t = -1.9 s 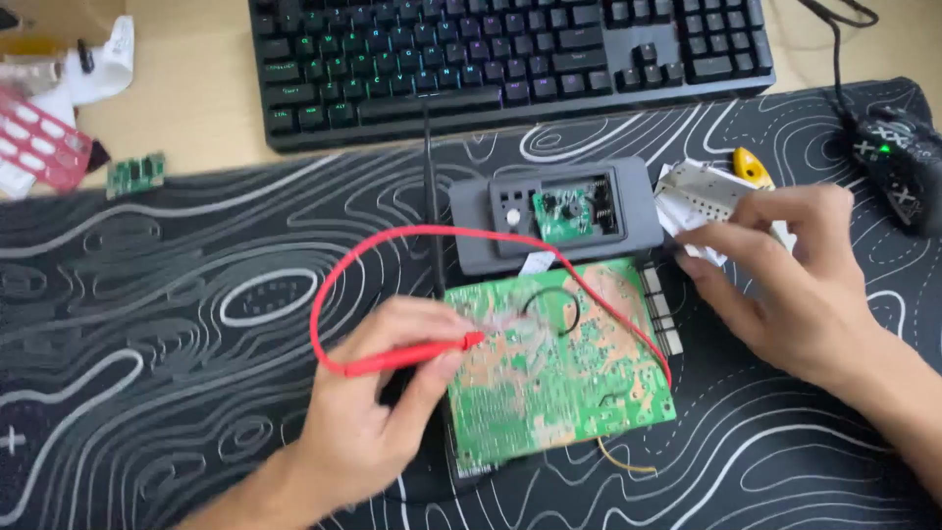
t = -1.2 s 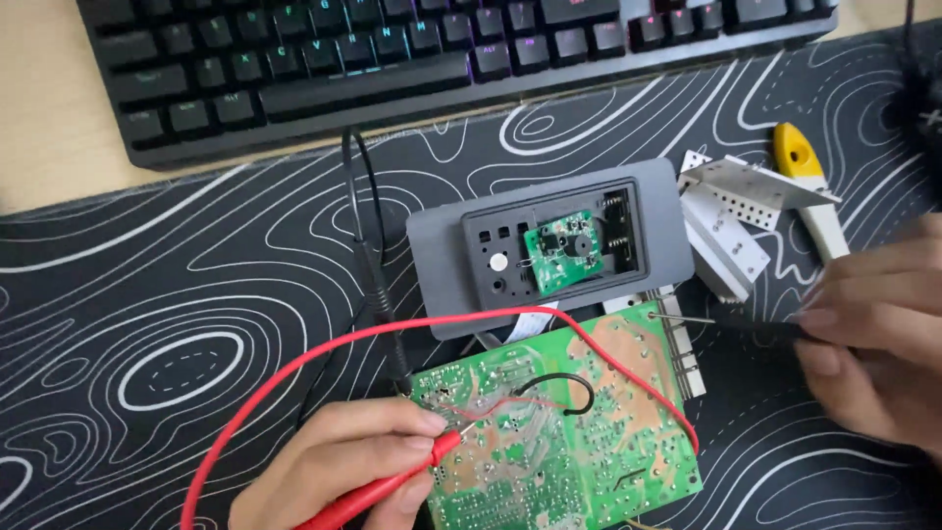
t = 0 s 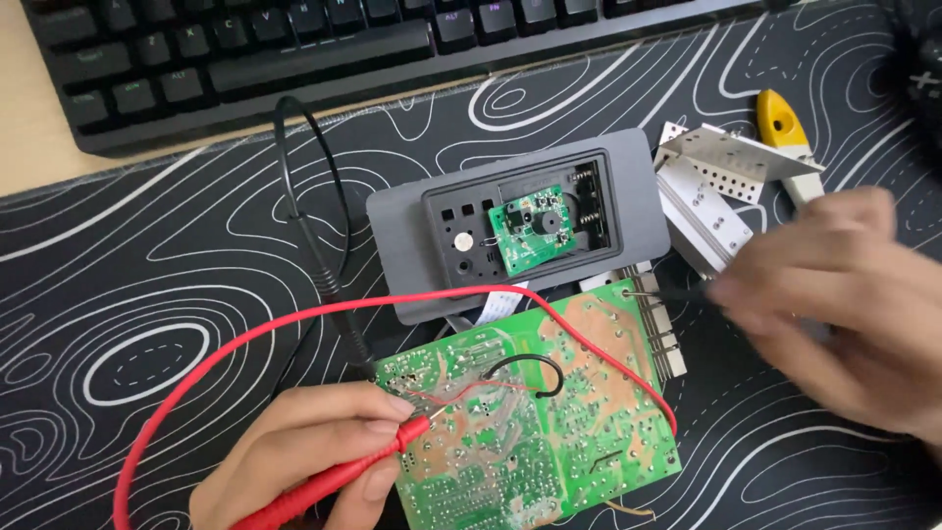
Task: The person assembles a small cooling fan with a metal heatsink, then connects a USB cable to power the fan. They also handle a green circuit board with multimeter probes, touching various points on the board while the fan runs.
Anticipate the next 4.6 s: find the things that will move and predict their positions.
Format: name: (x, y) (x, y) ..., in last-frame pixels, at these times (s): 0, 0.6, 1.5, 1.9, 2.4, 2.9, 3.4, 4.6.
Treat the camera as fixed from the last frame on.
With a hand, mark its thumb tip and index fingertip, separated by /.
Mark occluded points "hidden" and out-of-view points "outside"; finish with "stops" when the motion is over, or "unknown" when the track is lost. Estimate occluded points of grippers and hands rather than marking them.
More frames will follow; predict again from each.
red multimeter probe: (336, 478) (336, 475) (341, 437) (314, 472) (322, 465) (322, 487) (320, 479) (355, 487)
black multimeter probe: (706, 294) (768, 311) stops
ribbed aluminium heatsink: (704, 218) (704, 218) (704, 218) (707, 207) (729, 213) (755, 220) (783, 227) (800, 229)
left hand: (395, 445)/(393, 430) (394, 444)/(393, 429) (357, 400)/(380, 402) (381, 448)/(385, 417) (377, 464)/(368, 432) (377, 466)/(385, 434) (390, 437)/(391, 418) (400, 461)/(418, 442)
right hand: (755, 309)/(727, 293) (741, 253)/(797, 106) (706, 273)/(782, 202) (724, 269)/(761, 184) unknown

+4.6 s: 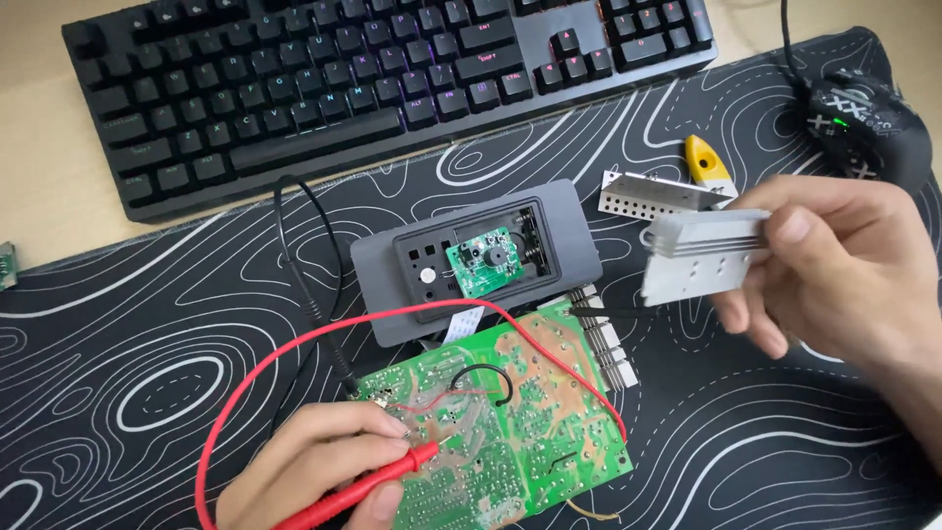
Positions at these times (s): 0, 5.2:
ribbed aluminium heatsink: (706, 255) (492, 368)
left hand: (398, 464)/(414, 450) (593, 442)/(528, 273)
right hand: (773, 218)/(714, 239) (637, 479)/(647, 269)

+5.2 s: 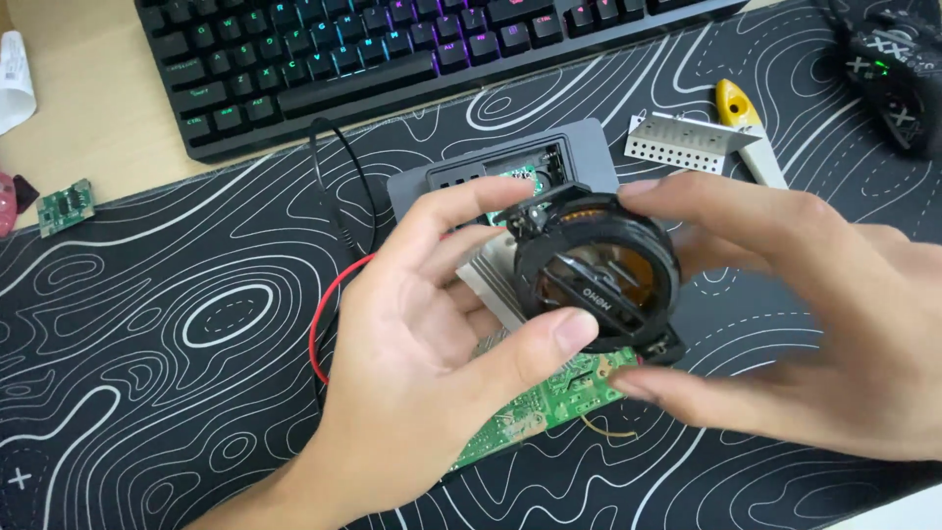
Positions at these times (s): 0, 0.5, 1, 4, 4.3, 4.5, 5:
ribbed aluminium heatsink: (496, 277) (577, 303) (497, 285) (726, 55) stops
perforated T-shaped aluminium heatsink: (684, 141) (684, 141) (684, 141) (772, 98) (766, 129) (781, 144) (825, 106)
black and orange cooling fan: (596, 277) (643, 296) (614, 272) hidden (828, 193) (806, 209) (893, 157)
left hand: (583, 333)/(532, 190) (630, 362)/(568, 222) (595, 338)/(543, 202) (744, 102)/(725, 109) (708, 116)/(668, 160) (823, 66)/(713, 150) (899, 138)/(859, 106)

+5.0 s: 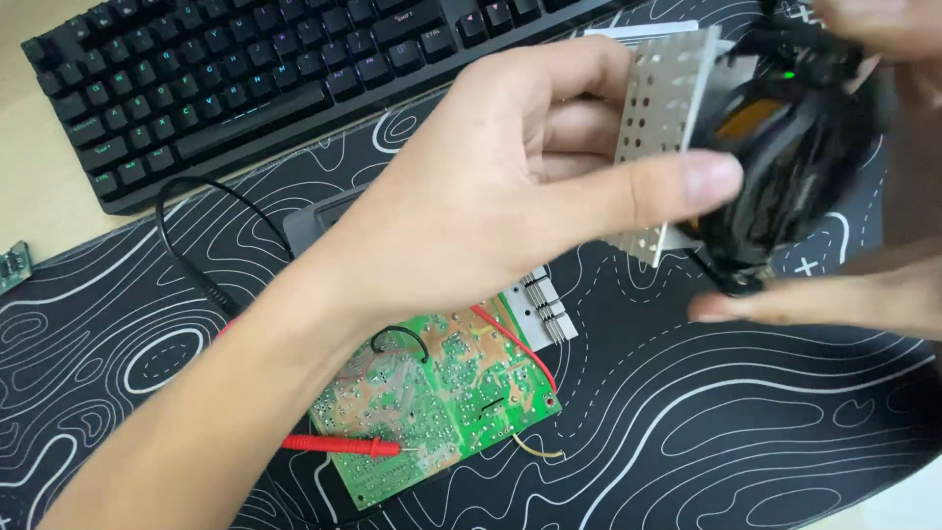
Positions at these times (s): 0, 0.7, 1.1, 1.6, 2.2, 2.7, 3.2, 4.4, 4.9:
ribbed aluminium heatsink: (648, 31) (648, 31) (648, 31) (648, 31) (648, 31) (648, 31) (648, 31) (625, 65) (666, 43)
perforated T-shaped aluminium heatsink: (665, 135) (645, 169) (646, 168) (500, 147) (459, 177) (527, 222) (609, 282) (514, 191) (563, 233)
aluminium heatsink with slotted fins: (542, 312) (542, 312) (542, 312) (539, 314) (649, 233) (582, 310) stops
black and orange cooling fan: (780, 169) (731, 176) (750, 180) (571, 160) (509, 187) (568, 234) (726, 254) (594, 213) (594, 213)
left hand: (715, 182)/(719, 124) (728, 209)/(701, 144) (740, 207)/(700, 127) (551, 176)/(530, 112) (495, 195)/(490, 137) (564, 219)/(564, 187) (593, 259)/(598, 209) (509, 252)/(528, 160) (538, 295)/(565, 174)
right hand: (725, 320)/(835, 27) (674, 342)/(761, 28) (728, 345)/outside (580, 353)/(527, 277) (763, 140)/(648, 227) (715, 375)/(675, 50) (751, 396)/(704, 115) (685, 58)/(690, 57) (710, 38)/(730, 28)

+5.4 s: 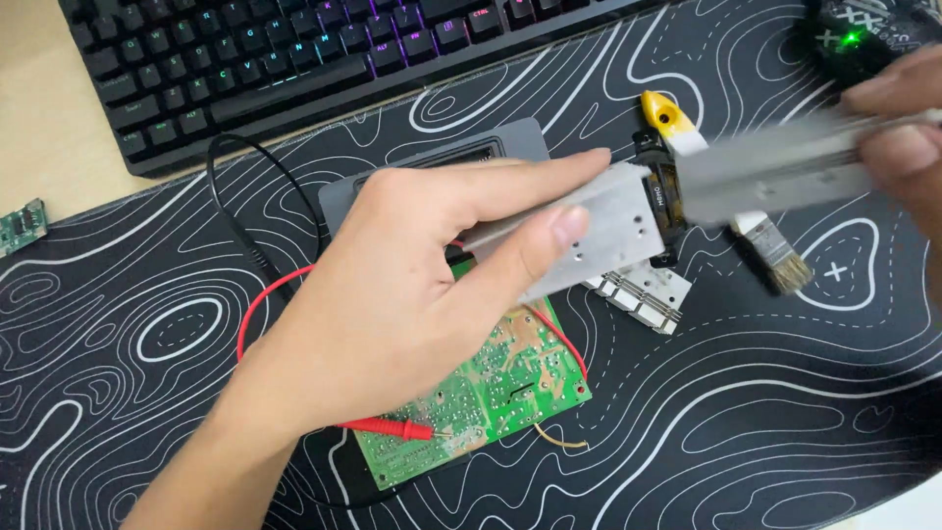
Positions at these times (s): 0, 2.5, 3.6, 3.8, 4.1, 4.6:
ribbed aluminium heatsink: (787, 165) (773, 188) (735, 101) stops
perforated T-shaped aluminium heatsink: (589, 236) (613, 243) (669, 229) (699, 289) (737, 347) (734, 342)
left hand: (570, 221)/(607, 162) (586, 251)/(635, 198) (650, 302)/(652, 169) (621, 303)/(705, 242) (695, 321)/(711, 312) (665, 319)/(710, 277)
right hand: (894, 115)/(861, 86) (885, 161)/(856, 120) (724, 319)/(693, 221) (710, 291)/(716, 249) (774, 311)/(728, 286) (716, 289)/(712, 261)

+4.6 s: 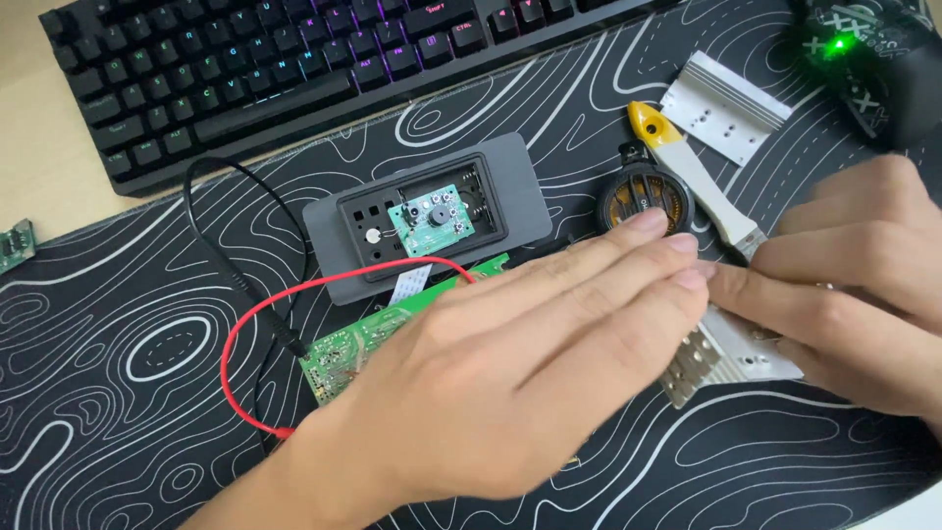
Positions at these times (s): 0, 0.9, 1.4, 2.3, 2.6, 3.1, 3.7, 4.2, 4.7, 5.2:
ribbed aluminium heatsink: (724, 110) (724, 110) (724, 110) (724, 110) (724, 110) (724, 110) (712, 118) (651, 128) stops
perforated T-shaped aluminium heatsink: (721, 353) (655, 258) (607, 200) (677, 274) (656, 298) (543, 247) (536, 248) (561, 260) (573, 247) (596, 267)
black and orange cooling fan: (645, 202) (645, 202) (645, 202) (645, 202) (645, 202) (645, 202) (645, 202) (645, 202) (727, 197) (678, 256)
left hand: (646, 334)/(694, 290) (531, 272)/(583, 210) (574, 269)/(567, 162) (666, 397)/(641, 169) (636, 389)/(639, 201) (587, 360)/(538, 128) (576, 358)/(555, 135) (574, 388)/(555, 171) (583, 349)/(556, 162) (616, 383)/(606, 169)
right hand: (706, 298)/(702, 270) (657, 276)/(681, 230) (651, 310)/(670, 151) (667, 350)/(756, 165) (684, 372)/(738, 134) (710, 215)/(725, 179) (738, 143)/(754, 62) (653, 300)/(628, 141) (751, 300)/(808, 41) (713, 375)/(781, 108)

